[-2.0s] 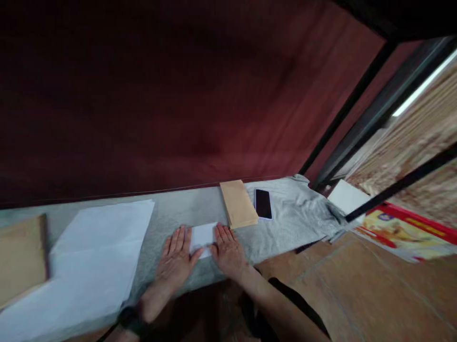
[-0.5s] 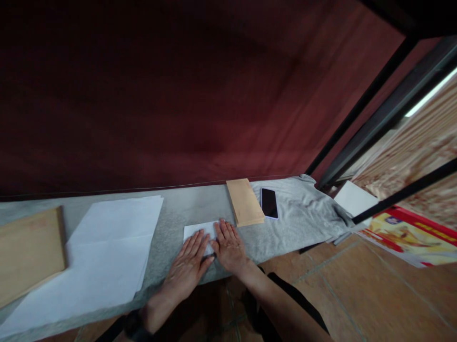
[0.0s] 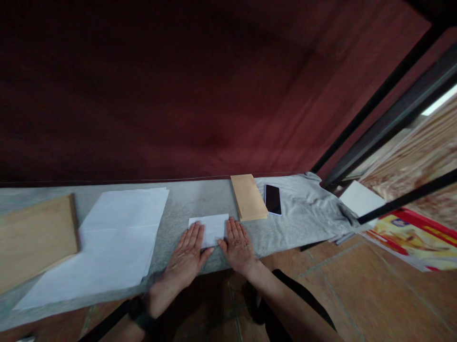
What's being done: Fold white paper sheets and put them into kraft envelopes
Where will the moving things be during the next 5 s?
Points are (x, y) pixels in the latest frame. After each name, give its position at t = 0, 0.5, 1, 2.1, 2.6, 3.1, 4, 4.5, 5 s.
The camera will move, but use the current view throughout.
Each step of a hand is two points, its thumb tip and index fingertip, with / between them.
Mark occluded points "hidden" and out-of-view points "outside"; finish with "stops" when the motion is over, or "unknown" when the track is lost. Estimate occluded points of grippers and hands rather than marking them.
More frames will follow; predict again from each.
folded white paper sheet: (209, 231) (210, 231) (208, 229) (211, 211) (212, 219) (204, 229) (204, 235) (203, 235) (209, 232)
left hand: (211, 250)/(203, 228) (209, 250)/(199, 228) (205, 249)/(201, 231) (190, 225)/(181, 207) (206, 233)/(206, 223) (189, 222)/(189, 218) (192, 223)/(192, 207) (188, 225)/(191, 212) (214, 244)/(202, 226)
right hand: (220, 240)/(228, 221) (222, 246)/(232, 225) (213, 249)/(221, 227) (225, 226)/(216, 216) (220, 225)/(218, 225) (222, 227)/(226, 228) (209, 241)/(211, 223) (210, 243)/(213, 223) (216, 240)/(216, 222)

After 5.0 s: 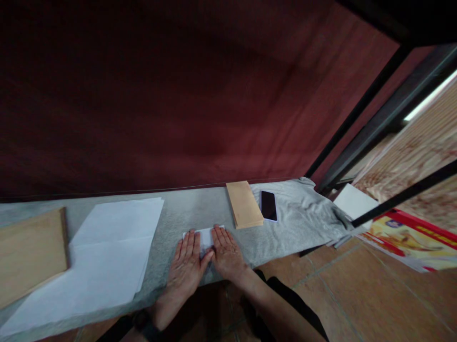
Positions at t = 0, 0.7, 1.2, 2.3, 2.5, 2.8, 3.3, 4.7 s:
left hand: (210, 254)/(198, 235) (201, 256)/(189, 237) (201, 258)/(185, 239) (199, 260)/(202, 239) (202, 261)/(202, 240) (205, 264)/(203, 242) (206, 266)/(202, 244) (194, 242)/(193, 251)
right hand: (212, 250)/(213, 231) (211, 249)/(221, 229) (217, 251)/(226, 231) (203, 253)/(204, 236) (206, 253)/(204, 236) (209, 254)/(208, 236) (216, 255)/(220, 235) (220, 231)/(218, 226)

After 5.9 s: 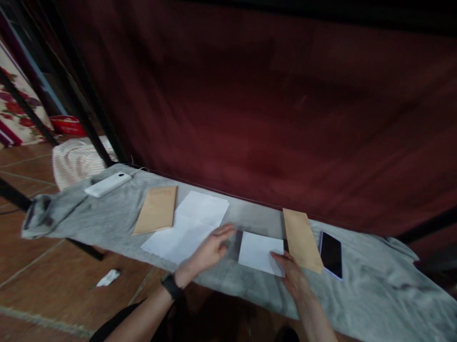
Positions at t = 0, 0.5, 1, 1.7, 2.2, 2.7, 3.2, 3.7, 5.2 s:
folded white paper sheet: (261, 254) (261, 259) (295, 253) (295, 253) (295, 253) (295, 253) (295, 253) (295, 253) (284, 243)
kraft envelope: (157, 209) (178, 211) (201, 212) (230, 231) (239, 245) (242, 249) (243, 252) (237, 250) (214, 241)
right hand: (271, 255)/(270, 251) (273, 258)/(273, 250) (261, 251)/(260, 241) (260, 246)/(255, 243) (266, 247)/(260, 243) (267, 252)/(267, 246) (273, 256)/(271, 258) (278, 247)/(275, 251) (287, 252)/(289, 254)

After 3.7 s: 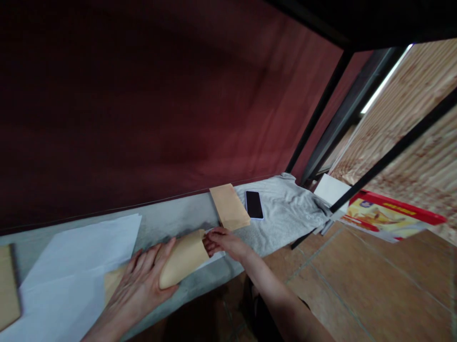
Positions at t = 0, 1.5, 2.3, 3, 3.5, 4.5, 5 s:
folded white paper sheet: (213, 256) (201, 231) (200, 244) (203, 237) (204, 237) hidden hidden
kraft envelope: (163, 269) (128, 280) (141, 272) (163, 264) (165, 262) (184, 227) (177, 232)
left hand: (169, 280)/(172, 241) (138, 296)/(141, 250) (148, 289)/(153, 245) (169, 281)/(174, 241) (171, 279)/(175, 240) (186, 255)/(181, 253) (195, 261)/(191, 256)
right hand: (206, 234)/(207, 238) (217, 232)/(219, 232) (209, 243)/(209, 247) (198, 250)/(192, 255) (203, 251)/(199, 251) (206, 244)/(208, 239) (203, 250)/(205, 245)

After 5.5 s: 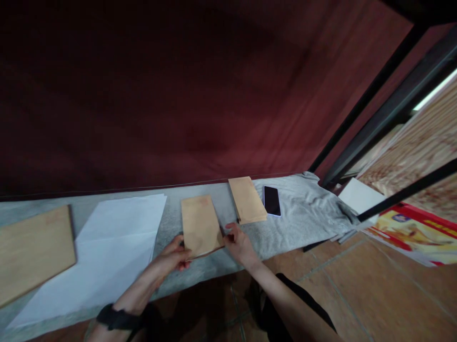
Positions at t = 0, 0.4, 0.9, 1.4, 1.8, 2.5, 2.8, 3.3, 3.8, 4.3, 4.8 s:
left hand: (197, 251)/(193, 242) (189, 252)/(185, 250) (212, 211)/(214, 200) (209, 229)/(213, 215) (203, 270)/(205, 244) (196, 258)/(202, 249) (190, 260)/(198, 247) (200, 270)/(207, 253) (204, 277)/(205, 257) (192, 270)/(199, 262) (190, 271)/(205, 261)
right hand: (225, 238)/(224, 229) (206, 255)/(202, 237) (205, 255)/(203, 237) (205, 258)/(203, 238) (214, 268)/(204, 248) (206, 267)/(199, 253) (203, 283)/(200, 257) (216, 276)/(212, 252) (209, 284)/(205, 259) (221, 253)/(218, 241) (220, 241)/(217, 241)

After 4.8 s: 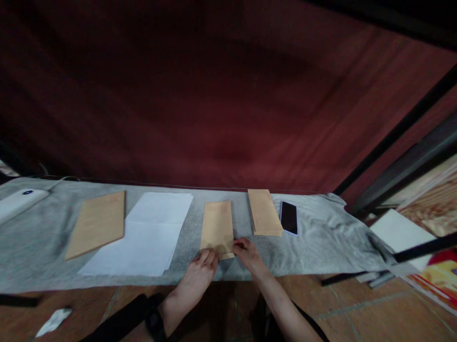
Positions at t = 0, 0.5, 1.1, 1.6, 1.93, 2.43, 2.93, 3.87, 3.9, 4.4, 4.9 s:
kraft envelope: (217, 229) (216, 212) (216, 227) (220, 229) stops
left hand: (205, 266)/(218, 261) (212, 241)/(213, 245) (219, 248)/(221, 256) (229, 267)/(230, 243) (222, 259)/(228, 244) (230, 224)/(233, 213) (232, 225)/(236, 215) (224, 280)/(231, 255) (223, 281)/(230, 256) (230, 237)/(235, 224) (231, 236)/(234, 222)
right hand: (234, 246)/(231, 245) (230, 236)/(221, 238) (227, 247)/(223, 246) (235, 251)/(233, 239) (227, 262)/(224, 249) (219, 278)/(225, 253) (222, 276)/(224, 252) (236, 265)/(226, 263) (235, 266)/(226, 264) (233, 270)/(230, 270) (235, 261)/(229, 262)

